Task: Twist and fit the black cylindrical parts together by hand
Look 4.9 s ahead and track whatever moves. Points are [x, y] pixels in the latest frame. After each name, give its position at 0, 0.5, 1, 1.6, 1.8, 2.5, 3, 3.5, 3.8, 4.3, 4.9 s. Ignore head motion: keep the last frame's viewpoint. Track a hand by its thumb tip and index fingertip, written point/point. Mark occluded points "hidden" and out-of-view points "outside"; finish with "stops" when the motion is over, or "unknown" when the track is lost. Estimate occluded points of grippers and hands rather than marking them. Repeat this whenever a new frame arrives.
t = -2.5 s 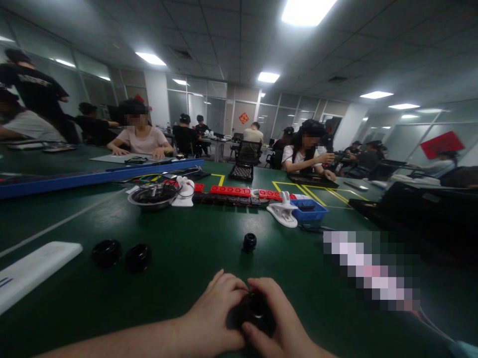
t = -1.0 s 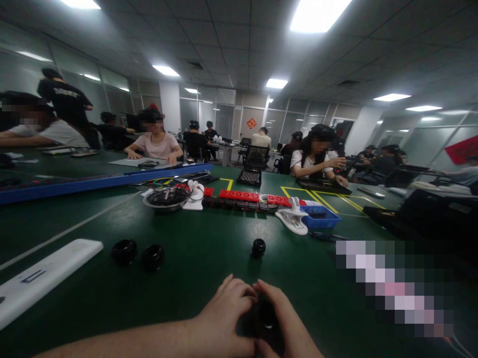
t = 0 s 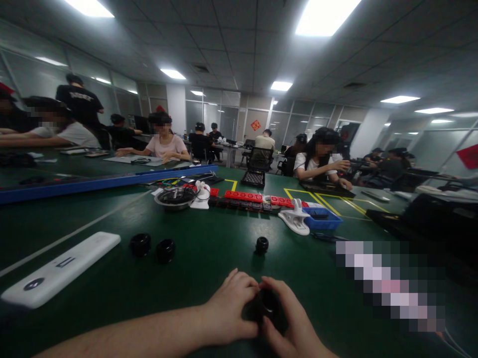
right hand: [269, 317]/[264, 282] [269, 318]/[265, 279] [267, 318]/[266, 276] [268, 315]/[271, 273] [270, 324]/[269, 274] [268, 322]/[271, 275] [271, 324]/[266, 277] [266, 326]/[266, 277] [268, 319]/[265, 279] [264, 322]/[265, 276] [270, 322]/[267, 276]

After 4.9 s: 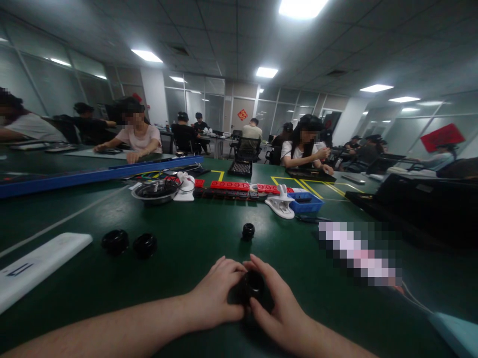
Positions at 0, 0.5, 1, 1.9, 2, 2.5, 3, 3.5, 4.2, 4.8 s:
right hand: [254, 302]/[250, 259] [253, 303]/[250, 257] [254, 304]/[249, 261] [254, 305]/[245, 267] [252, 305]/[247, 264] [250, 302]/[249, 260] [249, 300]/[252, 258] [249, 300]/[251, 257] [253, 303]/[247, 261] [254, 304]/[249, 262]

